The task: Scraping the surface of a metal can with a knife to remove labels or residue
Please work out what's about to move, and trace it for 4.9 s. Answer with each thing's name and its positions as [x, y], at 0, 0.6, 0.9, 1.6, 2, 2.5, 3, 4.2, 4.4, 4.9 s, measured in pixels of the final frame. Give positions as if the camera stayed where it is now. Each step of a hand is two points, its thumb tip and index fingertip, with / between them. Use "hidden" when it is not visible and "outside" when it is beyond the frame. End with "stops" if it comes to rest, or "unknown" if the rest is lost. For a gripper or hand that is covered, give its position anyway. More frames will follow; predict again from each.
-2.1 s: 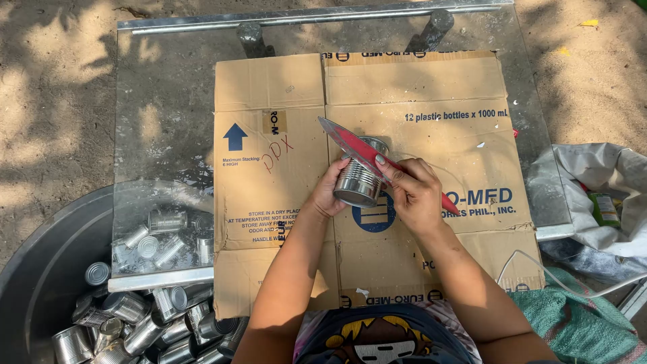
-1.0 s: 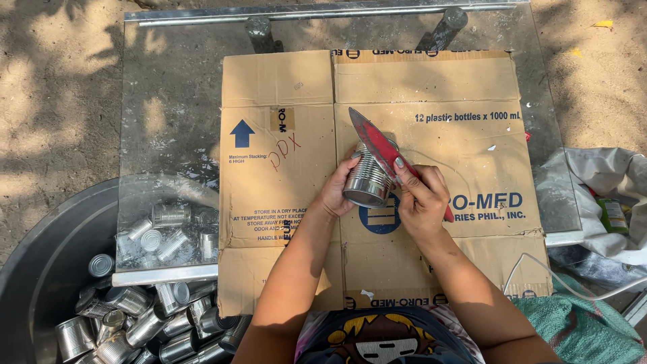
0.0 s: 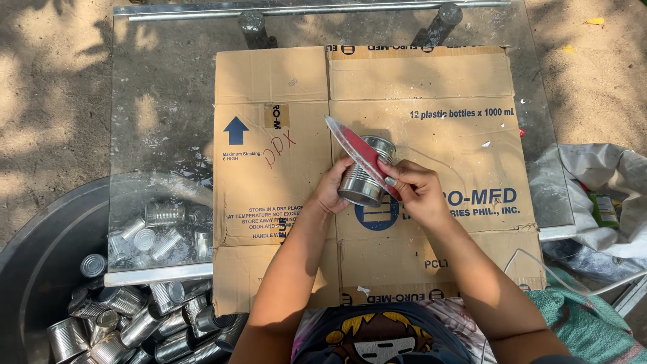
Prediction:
red kitchen knife: [379, 169] [388, 162] [387, 166] [375, 178] [394, 154] [389, 163] [385, 163] [390, 163] [390, 165] [398, 159]
left hand: [351, 163]/[360, 156] [352, 156]/[365, 158] [349, 157]/[363, 158] [358, 156]/[366, 147] [351, 152]/[359, 144] [352, 158]/[362, 156] [355, 155]/[363, 145] [352, 156]/[357, 142] stops
right hand: [387, 176]/[380, 164] [393, 171]/[383, 160] [396, 174]/[378, 166] [383, 183]/[367, 178] [399, 164]/[391, 150] [395, 167]/[379, 160] [393, 173]/[388, 158] [393, 176]/[385, 160] [396, 173]/[383, 162] [403, 170]/[392, 156]

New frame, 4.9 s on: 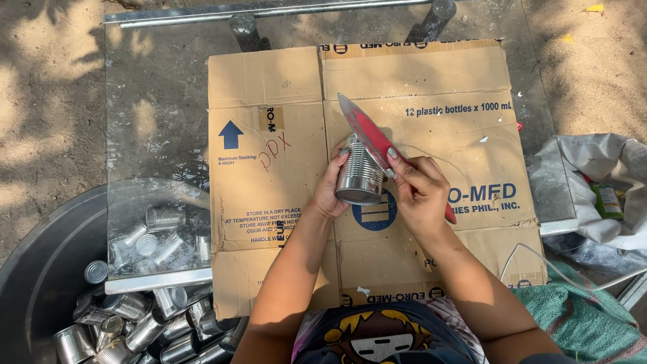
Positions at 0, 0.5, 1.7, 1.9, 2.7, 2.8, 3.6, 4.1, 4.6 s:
red kitchen knife: [390, 156] [390, 164] [392, 158] [391, 160] [386, 170] [394, 155] [384, 178] [376, 188] [383, 182]
left hand: [346, 152]/[350, 142] [350, 156]/[356, 142] [348, 148]/[353, 139] [347, 150]/[354, 141] [345, 149]/[354, 139] [348, 151]/[356, 141] [341, 162]/[352, 160] [344, 160]/[357, 161] [345, 164]/[358, 162]
right hand: [396, 166]/[385, 153] [401, 170]/[377, 162] [395, 169]/[390, 154] [396, 166]/[382, 158] [392, 173]/[375, 168] [399, 162]/[386, 154] [388, 189]/[382, 176] [381, 197]/[373, 186] [385, 190]/[377, 180]

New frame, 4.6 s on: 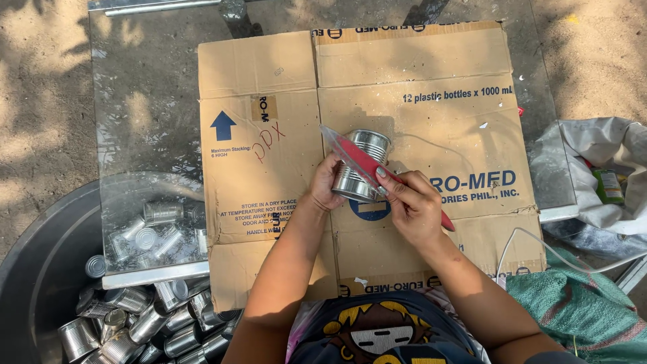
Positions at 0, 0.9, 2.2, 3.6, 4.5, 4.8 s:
red kitchen knife: [382, 175] [384, 177] [388, 181] [417, 130] [418, 153] [418, 153]
ribbed silver tin can: [362, 166] [364, 168] [370, 171] [360, 158] [348, 157] [354, 161]
left hand: [345, 155]/[357, 153] [349, 151]/[360, 138] [361, 152]/[367, 138] [341, 147]/[340, 116] [327, 138]/[345, 127] [335, 142]/[351, 130]
right hand: [385, 183]/[376, 173] [390, 183]/[378, 175] [392, 186]/[378, 181] [409, 150]/[409, 134] [363, 207]/[367, 155] [382, 170]/[381, 128]

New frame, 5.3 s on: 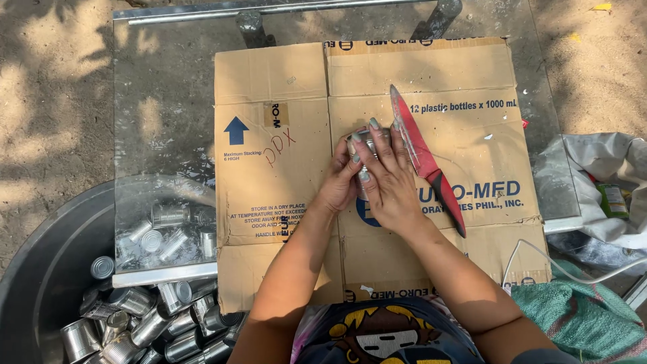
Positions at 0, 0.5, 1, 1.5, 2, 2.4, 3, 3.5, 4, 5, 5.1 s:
ribbed silver tin can: [366, 160] [362, 161] [349, 163] [307, 199] [273, 218] [225, 245] [178, 317] [200, 325] [215, 311] stops
left hand: [359, 154]/[362, 130] [338, 137]/[360, 135] [322, 139]/[348, 138] [287, 187]/[293, 177] [233, 218]/[256, 213] [176, 253]/[199, 237] [146, 329]/[163, 317] [187, 340]/[196, 332] [215, 318]/[218, 318] stops
right hand: [364, 172]/[355, 138] [393, 158]/[394, 119] [383, 150]/[395, 127] [343, 177]/[337, 169] [280, 193]/[271, 189] [220, 216]/[203, 185] [177, 317]/[165, 298] [200, 325]/[190, 316] [207, 311]/[207, 300] stops

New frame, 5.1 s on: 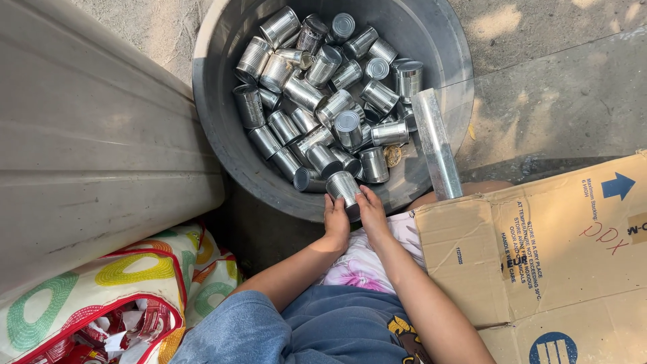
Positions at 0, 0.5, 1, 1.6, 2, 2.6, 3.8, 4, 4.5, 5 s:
ribbed silver tin can: [345, 192] [281, 117] [281, 117] [281, 117] [281, 117] [281, 117] [281, 117] [281, 117] [281, 117] hidden
ribbed silver tin can: [347, 75] [347, 75] [347, 75] [347, 75] [347, 75] [347, 75] [354, 74] [343, 107] [343, 215] outside
left hand: [343, 197]/[328, 194] [319, 181]/[299, 175] [332, 194]/[323, 187] [317, 181]/[295, 168] [345, 188]/[331, 180] [346, 140]/[340, 131] [354, 85]/[346, 93] [348, 115]/[324, 112] [337, 187]/[347, 171] outside
right hand: [356, 194]/[359, 187] [358, 199]/[367, 184] [368, 204]/[374, 184] [360, 208]/[367, 186] [351, 185]/[356, 174] [349, 197]/[358, 185] [353, 213]/[360, 195] [361, 204]/[374, 189] [367, 228]/[369, 204] outside

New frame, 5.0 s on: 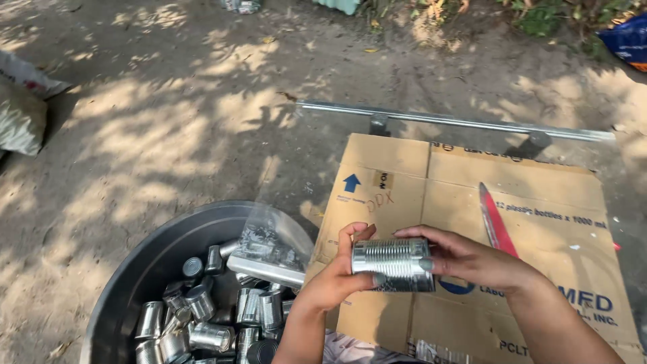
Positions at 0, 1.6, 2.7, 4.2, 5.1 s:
red kitchen knife: [499, 231] [499, 231] [499, 231] [499, 231] [516, 223]
ribbed silver tin can: [392, 265] [511, 228] [530, 235] [542, 215] [522, 207]
left hand: [372, 283]/[366, 225] [453, 197]/[469, 198] [473, 211]/[478, 201] [469, 197]/[465, 181] [464, 187]/[475, 185]
right hand: [430, 269]/[403, 236] outside [499, 304]/[518, 275] [506, 219]/[509, 206] [526, 223]/[535, 212]

